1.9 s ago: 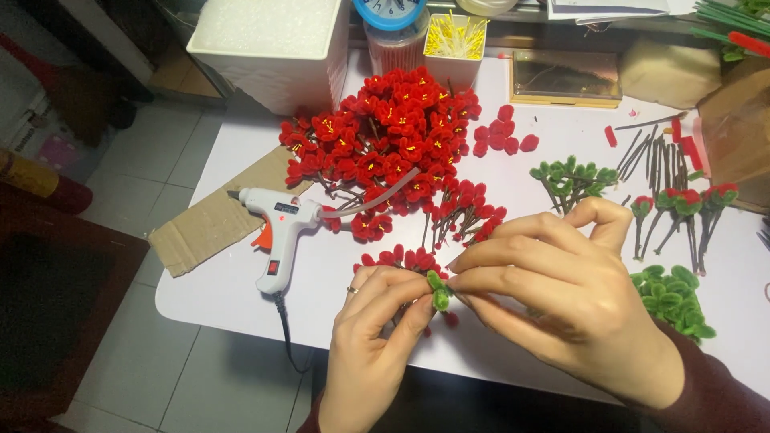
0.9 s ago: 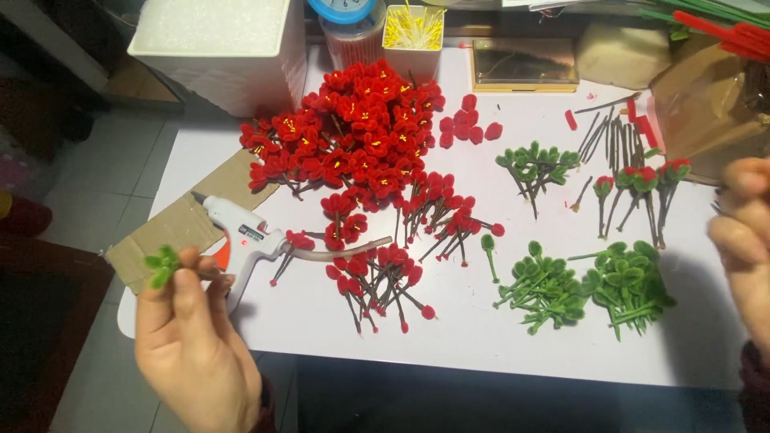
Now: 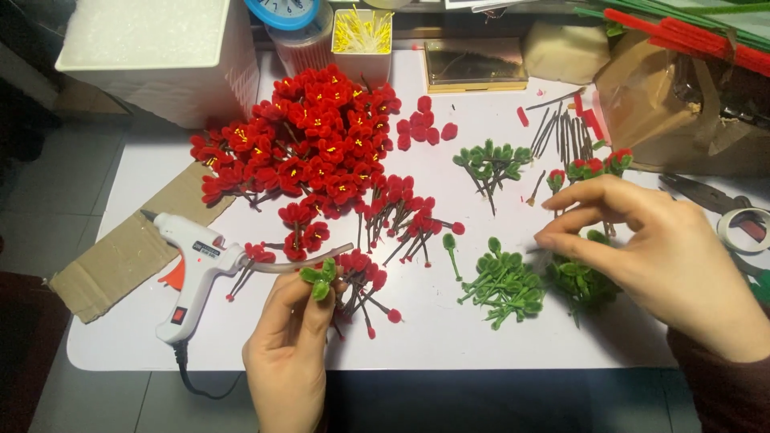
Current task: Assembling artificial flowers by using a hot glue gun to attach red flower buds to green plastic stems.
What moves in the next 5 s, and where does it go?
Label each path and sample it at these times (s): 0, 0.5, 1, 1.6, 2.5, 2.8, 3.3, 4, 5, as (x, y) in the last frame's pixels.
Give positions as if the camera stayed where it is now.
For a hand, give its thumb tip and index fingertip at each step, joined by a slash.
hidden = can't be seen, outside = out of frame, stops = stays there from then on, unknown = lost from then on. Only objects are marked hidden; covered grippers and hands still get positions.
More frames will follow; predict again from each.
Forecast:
green leafy calyx on brown stem: (320, 278) (346, 252) (297, 228) (380, 238) (405, 271) (426, 288) (433, 296) (429, 298) (433, 307)
red fuzzy flower bud: (450, 131) (450, 131) (450, 131) (450, 131) (448, 270) (436, 301) (451, 301) (444, 294) (441, 306)
left hand: (325, 293)/(334, 281) (351, 271)/(364, 252) (304, 253)/(305, 236) (362, 254)/(374, 245) (386, 278)/(391, 266) (405, 292)/(409, 278) (410, 297)/(413, 285) (408, 301)/(412, 293) (420, 312)/(420, 305)
right hand: (545, 242)/(547, 217) (481, 273)/(514, 244) (367, 374)/(344, 316) (456, 124)/(449, 107) (465, 295)/(455, 264) (434, 303)/(440, 303) (462, 305)/(464, 293) (454, 293)/(454, 292) (448, 313)/(436, 316)

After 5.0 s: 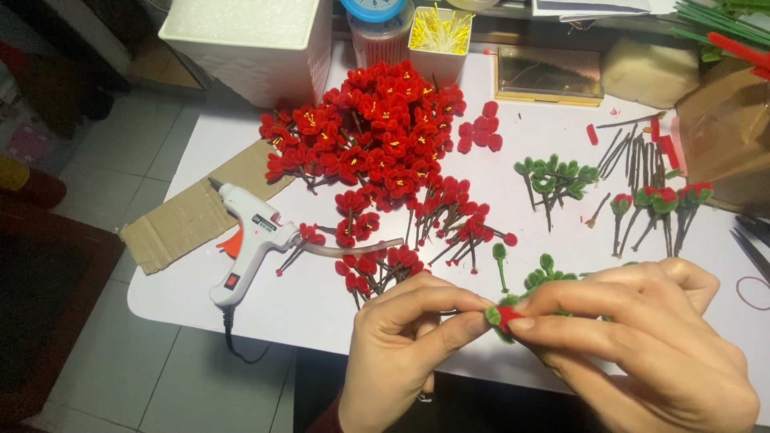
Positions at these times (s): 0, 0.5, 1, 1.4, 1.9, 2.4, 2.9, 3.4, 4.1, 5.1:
left hand: (484, 320)/(484, 313) (479, 321)/(482, 312) (481, 311)/(482, 308) (490, 322)/(493, 324) (490, 319)/(490, 319) (489, 317)/(494, 320) (486, 309)/(498, 315) (506, 339)/(504, 318) (507, 331)/(504, 316) (506, 332)/(493, 308)
right hand: (525, 326)/(511, 328) (522, 327)/(506, 323) (557, 321)/(563, 283) (532, 328)/(532, 301) (528, 315)/(529, 325) (517, 311)/(526, 320) (578, 294)/(553, 266) (538, 318)/(532, 309) (536, 319)/(523, 316) (543, 331)/(542, 325)

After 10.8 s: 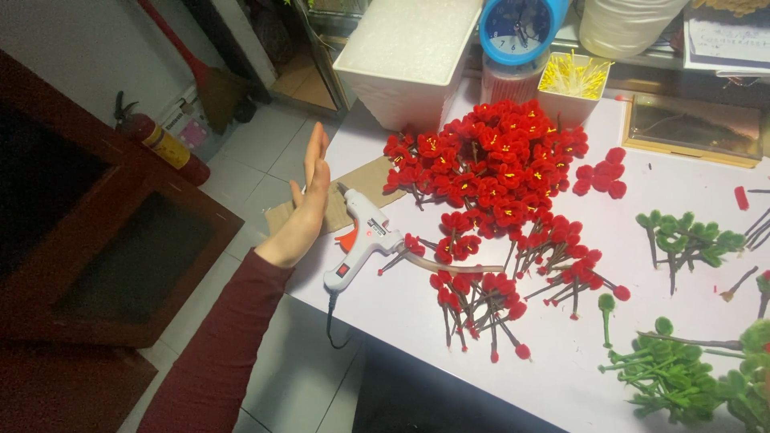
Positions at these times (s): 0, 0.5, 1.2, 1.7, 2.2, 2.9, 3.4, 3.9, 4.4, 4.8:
green leafy calyx on brown stem: hidden hidden (651, 337) (625, 350) (620, 356) (611, 349) (622, 375) (613, 361) stops
red fuzzy flower bud: hidden hidden (669, 331) (641, 348) (633, 350) (627, 346) (637, 372) (623, 364) (618, 350) (624, 355)
left hand: (320, 167)/(318, 128) (326, 247)/(298, 177) (543, 356)/(535, 298) (623, 358)/(626, 328) (614, 360)/(626, 350) (601, 359)/(599, 346) (612, 377)/(609, 368) (607, 372)/(603, 357) (589, 353)/(594, 360) (609, 386)/(600, 351)

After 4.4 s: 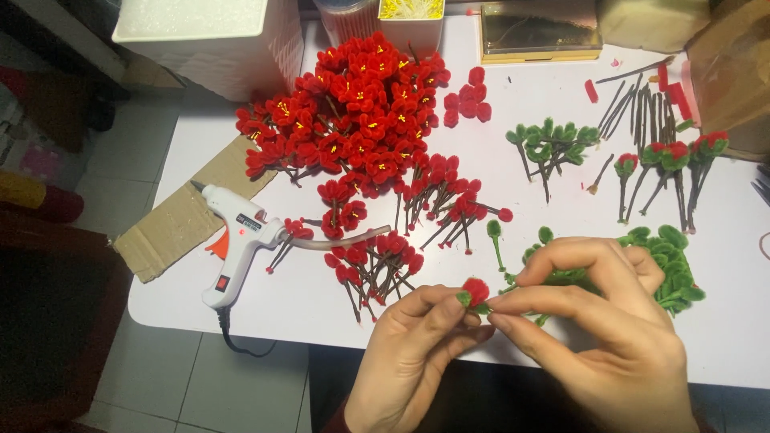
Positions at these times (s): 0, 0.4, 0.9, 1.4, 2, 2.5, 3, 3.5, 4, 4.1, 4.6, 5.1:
green leafy calyx on brown stem: (470, 303) (469, 304) (473, 311) (478, 313) (484, 320) (475, 309) (474, 319) (478, 315) (470, 319) (470, 326) (480, 323) (489, 321)
red fuzzy flower bud: (475, 291) (480, 295) (485, 300) (491, 307) (489, 307) (482, 297) (483, 305) (482, 302) (480, 318) (481, 327) (482, 334) (493, 306)
left hand: (456, 300)/(465, 303) (476, 329)/(466, 294) (469, 317)/(470, 299) (472, 319)/(478, 298) (482, 330)/(483, 308) (468, 312)/(472, 293) (471, 317)/(475, 304) (467, 317)/(461, 288) (469, 328)/(468, 306) (472, 337)/(466, 317) (477, 341)/(468, 328) (472, 314)/(478, 304)
right hand: (496, 307)/(497, 307) (494, 303)/(491, 306) (487, 321)/(492, 313) (495, 327)/(525, 295) (498, 311)/(500, 310) (492, 321)/(496, 313) (493, 325)/(496, 328) (519, 307)/(498, 282) (488, 333)/(483, 313) (493, 339)/(488, 319) (492, 344)/(494, 321) (506, 329)/(502, 294)

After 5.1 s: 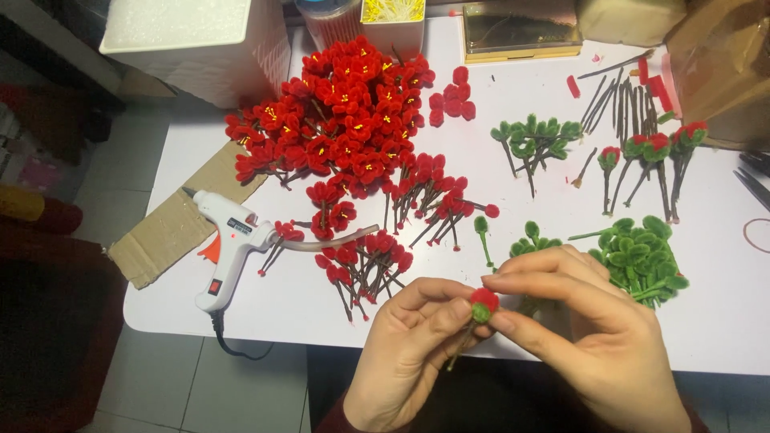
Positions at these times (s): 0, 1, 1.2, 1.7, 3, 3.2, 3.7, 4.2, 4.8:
green leafy calyx on brown stem: (480, 313) (466, 300) (466, 300) (478, 309) (477, 300) (474, 301) (487, 298) (513, 300) (521, 303)
red fuzzy flower bud: (484, 298) (475, 297) (474, 298) (485, 300) (485, 294) (482, 297) (495, 288) (518, 287) (522, 291)
left hand: (463, 307)/(470, 297) (465, 314)/(463, 293) (464, 313)/(464, 296) (473, 315)/(476, 302) (473, 307)/(484, 300) (472, 307)/(477, 306) (473, 299)/(495, 288) (502, 322)/(504, 316) (510, 322)/(509, 310)
right hand: (496, 320)/(491, 286) (486, 304)/(482, 300) (489, 306)/(480, 303) (495, 319)/(488, 298) (497, 309)/(494, 291) (496, 303)/(486, 303) (534, 290)/(523, 232) (523, 296)/(525, 260) (515, 326)/(515, 302)

